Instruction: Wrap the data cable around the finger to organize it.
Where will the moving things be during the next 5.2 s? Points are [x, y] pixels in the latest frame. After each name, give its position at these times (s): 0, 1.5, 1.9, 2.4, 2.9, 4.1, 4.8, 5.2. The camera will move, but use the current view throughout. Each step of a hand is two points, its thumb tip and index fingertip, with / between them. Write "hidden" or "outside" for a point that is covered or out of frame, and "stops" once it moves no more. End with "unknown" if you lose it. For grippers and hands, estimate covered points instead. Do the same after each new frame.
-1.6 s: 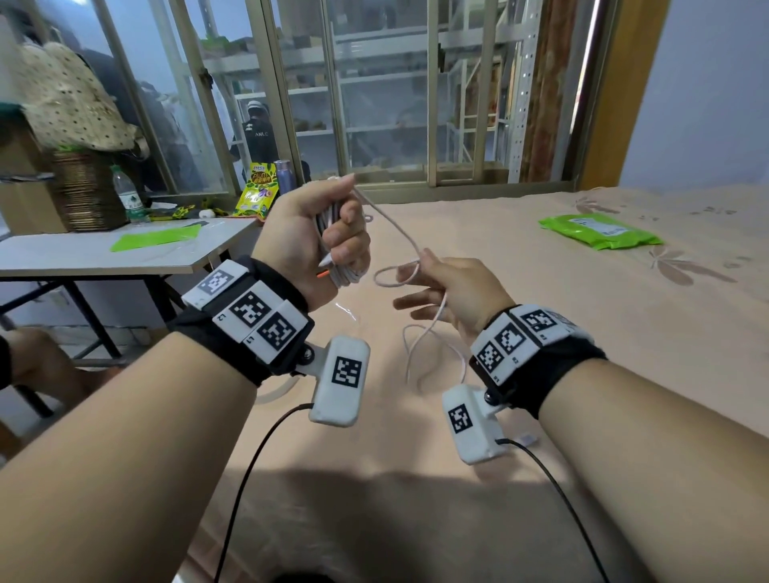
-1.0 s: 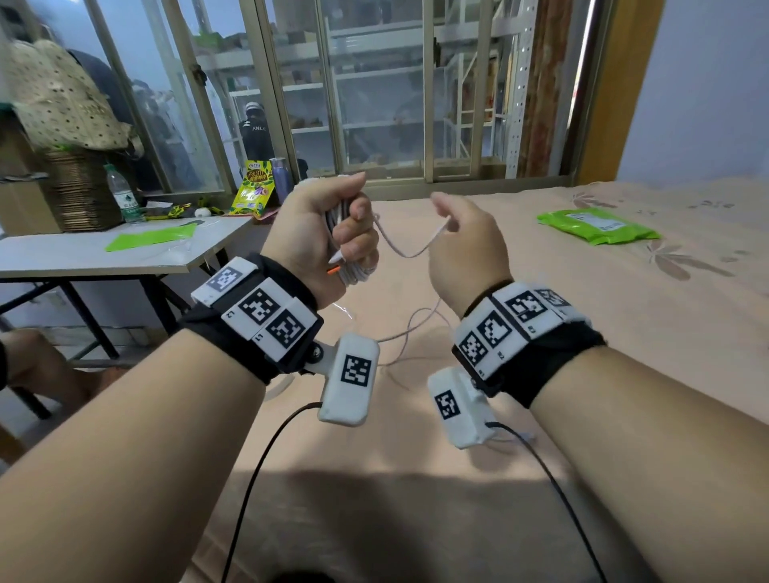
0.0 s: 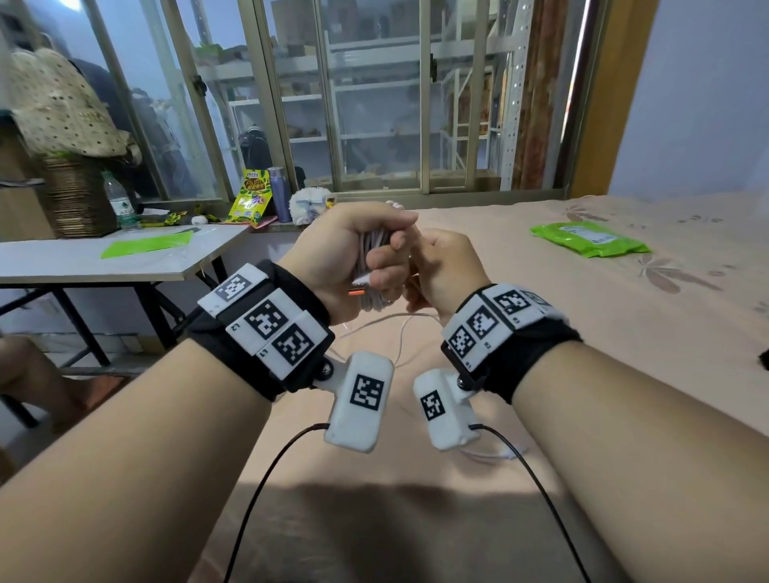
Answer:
white data cable: [374, 264] [380, 276] [385, 277] [370, 292] [376, 299] [392, 310] [391, 289] [392, 294]
left hand: [413, 221]/[392, 243] [394, 211]/[405, 245] [403, 209]/[394, 239] [396, 250]/[391, 268] [393, 239]/[395, 276] [402, 235]/[412, 277] [382, 229]/[389, 248] [379, 230]/[386, 255]
right hand: [394, 214]/[392, 252] [395, 249]/[393, 249] [396, 240]/[389, 242] [404, 265]/[406, 273] [411, 273]/[410, 277] [401, 247]/[406, 263] [404, 237]/[390, 252] [397, 247]/[387, 260]

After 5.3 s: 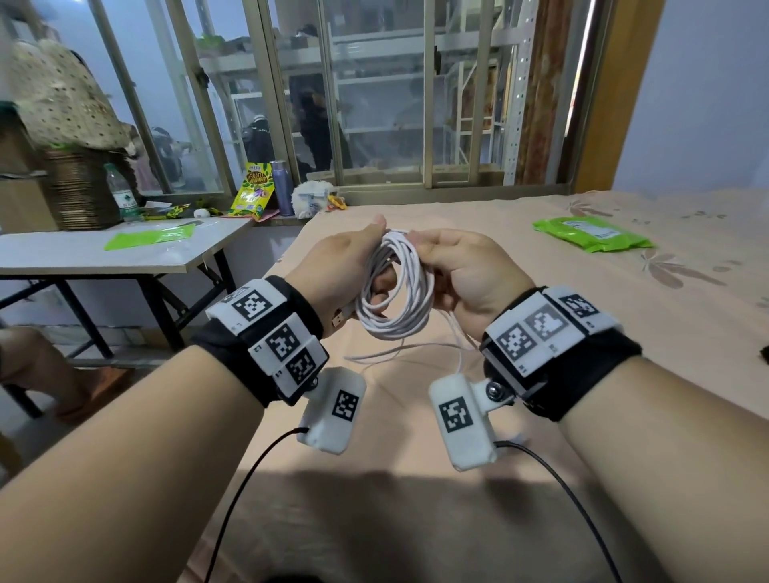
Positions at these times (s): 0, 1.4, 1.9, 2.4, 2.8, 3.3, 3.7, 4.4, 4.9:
white data cable: [395, 285] [388, 262] [382, 240] [346, 210] [382, 289] [397, 284] [409, 242] [367, 191] [391, 253]
left hand: [383, 216]/[393, 262] [387, 212]/[390, 227] [370, 178]/[366, 198] [381, 244]/[368, 211] [412, 243]/[405, 285] [418, 239]/[403, 291] [411, 203]/[400, 229] [400, 170]/[393, 170] [405, 240]/[400, 273]
right hand: [403, 240]/[395, 249] [398, 260]/[393, 222] [406, 242]/[392, 276] [372, 293]/[378, 312] [393, 277]/[401, 279] [409, 222]/[410, 226] [428, 235]/[434, 249] [382, 275]/[382, 297] [404, 255]/[432, 263]

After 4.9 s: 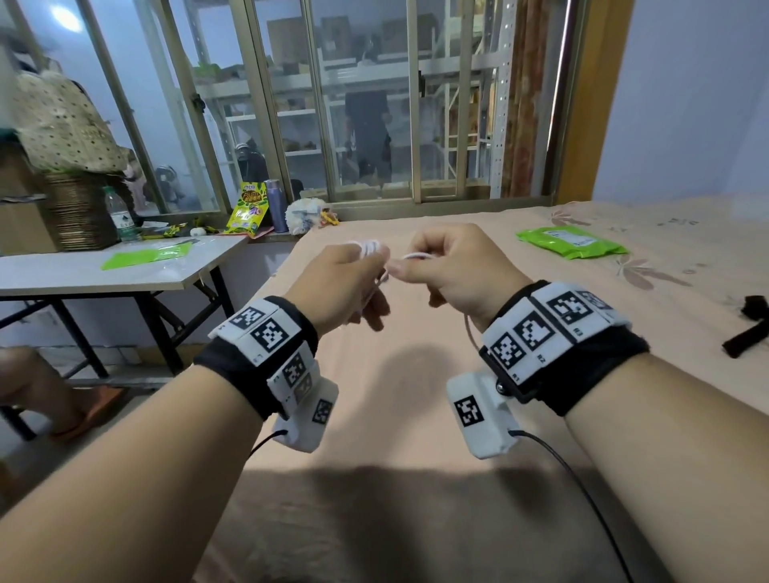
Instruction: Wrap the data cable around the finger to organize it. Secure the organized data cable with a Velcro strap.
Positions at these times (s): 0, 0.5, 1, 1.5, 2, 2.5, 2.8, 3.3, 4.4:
white data cable: [373, 262] [377, 305] [364, 280] [339, 248] [357, 286] [384, 313] [385, 305] [387, 308] [368, 273]
left hand: [385, 250]/[382, 280] [389, 255]/[385, 295] [350, 212]/[359, 259] [326, 185]/[332, 216] [369, 227]/[376, 291] [402, 253]/[389, 305] [388, 238]/[382, 284] [406, 283]/[388, 297] [355, 229]/[367, 232]
right hand: [384, 263]/[408, 270] [388, 236]/[393, 262] [398, 244]/[397, 280] [353, 299]/[359, 338] [365, 242]/[371, 279] [386, 241]/[406, 279] [400, 243]/[380, 270] [417, 243]/[407, 275] [404, 254]/[385, 255]

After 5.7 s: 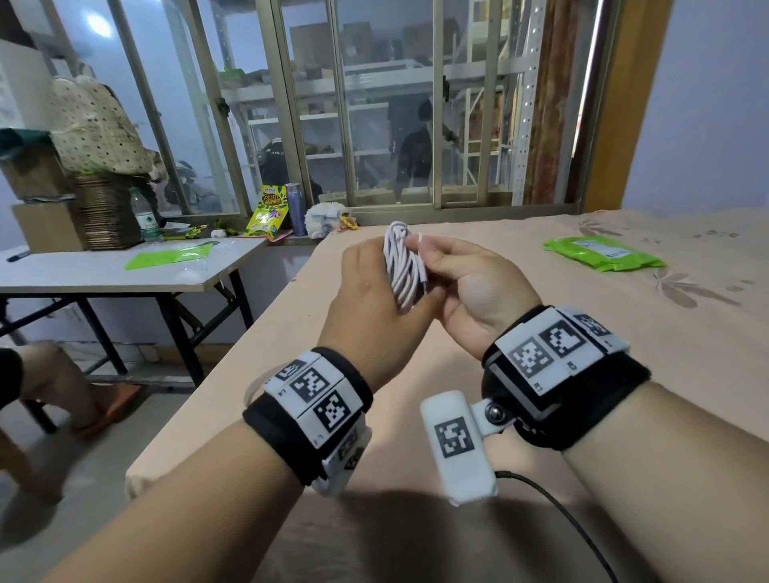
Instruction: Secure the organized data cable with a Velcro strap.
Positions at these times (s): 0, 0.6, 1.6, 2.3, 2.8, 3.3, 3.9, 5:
white data cable: [402, 267] [381, 276] [374, 295] [327, 309] [300, 317] [407, 333] [446, 357] [425, 354]
white Velcro strap: [254, 387] [254, 387] hidden hidden hidden hidden [471, 469] [430, 446]
left hand: [442, 284]/[403, 243] [405, 276]/[395, 287] [340, 210]/[366, 263] unknown
right hand: [416, 243]/[400, 241] [377, 259]/[403, 260] [351, 231]/[366, 254] unknown

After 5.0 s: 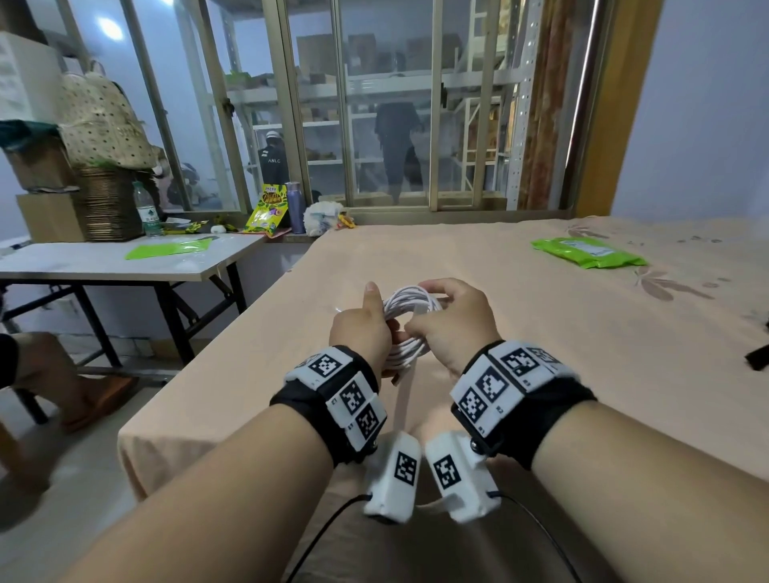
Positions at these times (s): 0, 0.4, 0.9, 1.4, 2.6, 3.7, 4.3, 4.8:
white data cable: [407, 325] [403, 328] [392, 326] [381, 327] [379, 324] [364, 312] [382, 311] [392, 309]
white Velcro strap: [402, 391] [392, 393] [412, 393] [385, 372] [409, 351] [421, 342] [427, 283] [423, 260]
left hand: [367, 280]/[400, 324] [358, 280]/[391, 323] [356, 280]/[378, 318] [363, 284]/[372, 316] [391, 296]/[387, 287] [373, 295]/[382, 273] [406, 288]/[396, 296] [416, 277]/[396, 258]
right hand: [408, 329]/[409, 289] [410, 314]/[415, 286] [381, 332]/[374, 330] [397, 288]/[398, 295] [386, 290]/[375, 284] [397, 289]/[393, 280] [415, 251]/[404, 244] [413, 254]/[402, 234]

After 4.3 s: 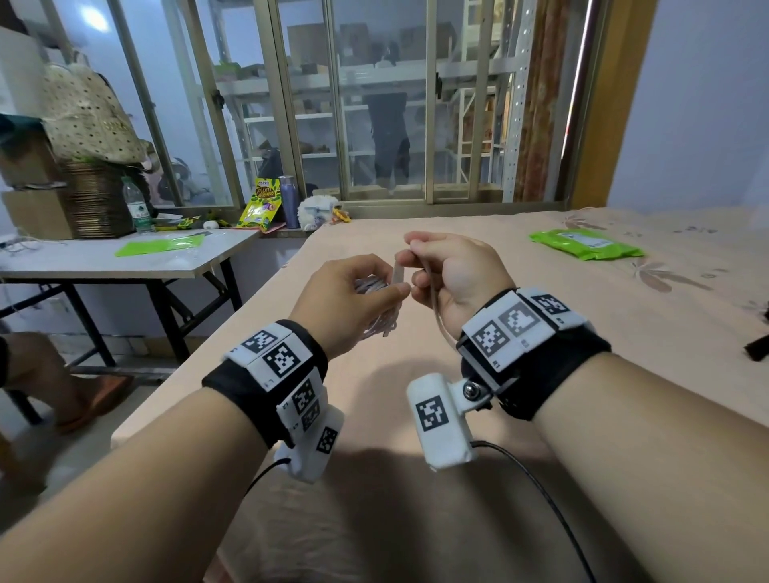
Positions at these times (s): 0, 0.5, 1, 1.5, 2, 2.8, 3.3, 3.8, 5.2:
white data cable: [381, 308] [391, 306] [394, 297] [385, 309] [379, 316] [384, 325] [389, 320] [388, 307] [371, 316]
white Velcro strap: [427, 279] [423, 255] [399, 253] [383, 323] [387, 300] [408, 252] [399, 278] [395, 267] [373, 275]
left hand: [406, 284]/[395, 292] [416, 273]/[395, 253] [402, 247]/[401, 260] [397, 244]/[392, 265] [391, 250]/[390, 283] [378, 245]/[395, 287] [385, 242]/[401, 284] [395, 236]/[394, 264] [376, 244]/[374, 283]
right hand: [414, 246]/[403, 239] [412, 248]/[400, 228] [418, 212]/[394, 241] [388, 298]/[382, 269] [393, 307]/[382, 245] [392, 249]/[400, 285] [390, 254]/[399, 249] [396, 229]/[378, 263] [385, 266]/[371, 259]

